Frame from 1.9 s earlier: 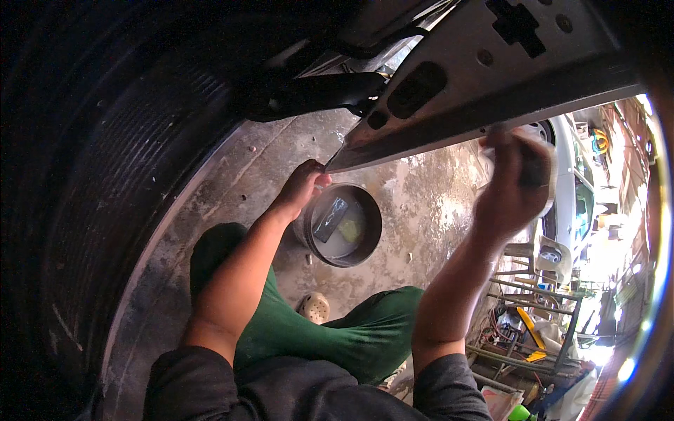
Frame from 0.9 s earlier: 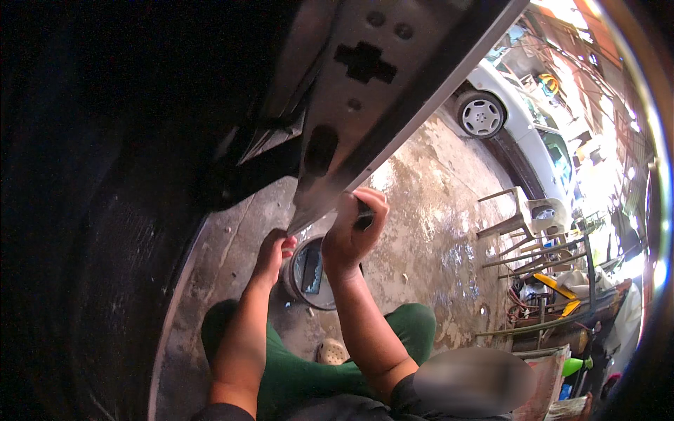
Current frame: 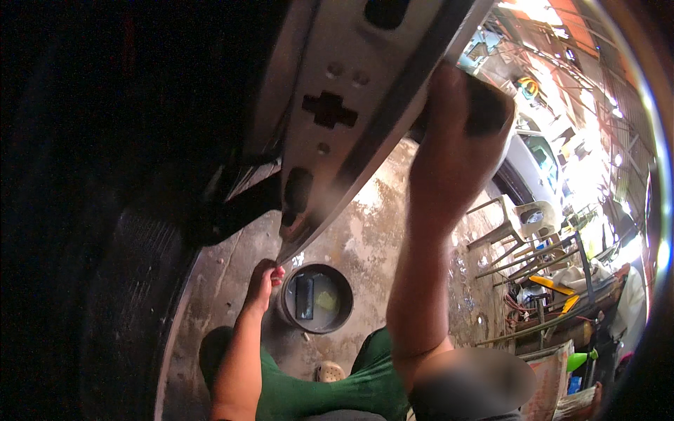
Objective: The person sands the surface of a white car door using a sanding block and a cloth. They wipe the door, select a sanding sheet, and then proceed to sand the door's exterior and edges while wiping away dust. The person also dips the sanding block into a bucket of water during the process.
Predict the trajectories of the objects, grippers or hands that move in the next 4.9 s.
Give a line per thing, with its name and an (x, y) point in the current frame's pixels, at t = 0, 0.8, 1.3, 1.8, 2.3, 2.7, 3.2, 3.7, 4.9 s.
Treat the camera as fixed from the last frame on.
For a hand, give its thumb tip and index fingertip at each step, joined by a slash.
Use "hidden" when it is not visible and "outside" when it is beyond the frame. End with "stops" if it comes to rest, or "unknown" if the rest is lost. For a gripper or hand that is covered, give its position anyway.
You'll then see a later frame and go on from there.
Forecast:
dark grey sandpaper sheet: (482, 107) (313, 266) (307, 253) (326, 246) (319, 270) (301, 272) (302, 267) (308, 271) (302, 280)
flat black sanding block: (304, 297) (304, 297) (304, 297) (303, 302) (301, 307) (307, 293) (305, 280) (308, 279) hidden
left hand: (274, 266)/(278, 269) (284, 277)/(284, 273) (301, 252)/(304, 246) (317, 300)/(305, 301) (304, 283)/(306, 290) (301, 271)/(292, 265) (313, 282)/(300, 270) (317, 285)/(310, 280) (264, 281)/(261, 270)
right hand: (434, 76)/(452, 86) (312, 263)/(313, 259) (318, 254)/(321, 254) (335, 253)/(339, 246) (325, 278)/(324, 273) (309, 289)/(302, 273) (310, 270)/(307, 262) (312, 265)/(311, 261) (302, 280)/(305, 275)

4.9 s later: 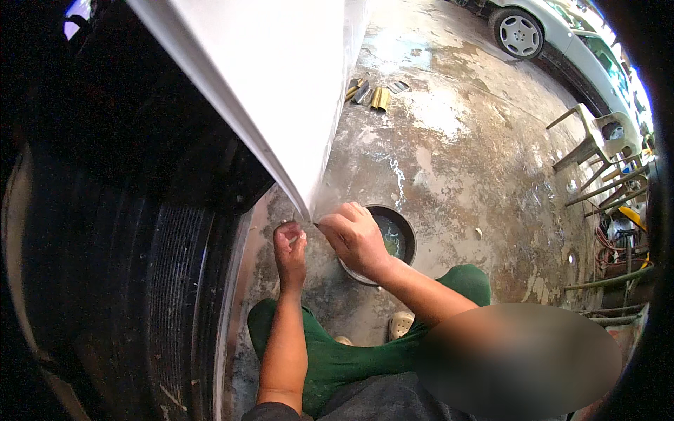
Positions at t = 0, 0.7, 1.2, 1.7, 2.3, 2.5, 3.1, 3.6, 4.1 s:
dark grey sandpaper sheet: (324, 232) (293, 165) (294, 176) (294, 186) (170, 24) (234, 149) outside hidden hidden
left hand: (304, 236)/(300, 225) (283, 231)/(302, 218) (274, 232)/(303, 218) (273, 232)/(301, 215) (280, 230)/(306, 216) (279, 232)/(306, 219) (272, 234)/(297, 219) (272, 230)/(307, 216) (302, 234)/(297, 217)
right hand: (326, 231)/(326, 225) (281, 160)/(281, 151) (309, 223)/(310, 218) (293, 185)/(291, 181) unknown

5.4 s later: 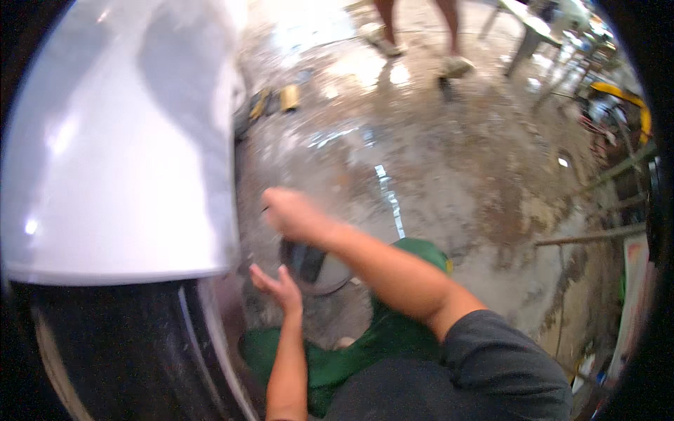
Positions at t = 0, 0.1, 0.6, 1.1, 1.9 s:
left hand: (282, 267)/(253, 264) (293, 264)/(268, 256) (345, 267)/(337, 249) (336, 271)/(327, 253) (272, 241)/(267, 224)
right hand: (273, 210)/(274, 204) (267, 215)/(270, 206) (257, 242)/(261, 224) (260, 237)/(263, 220) (287, 171)/(300, 155)

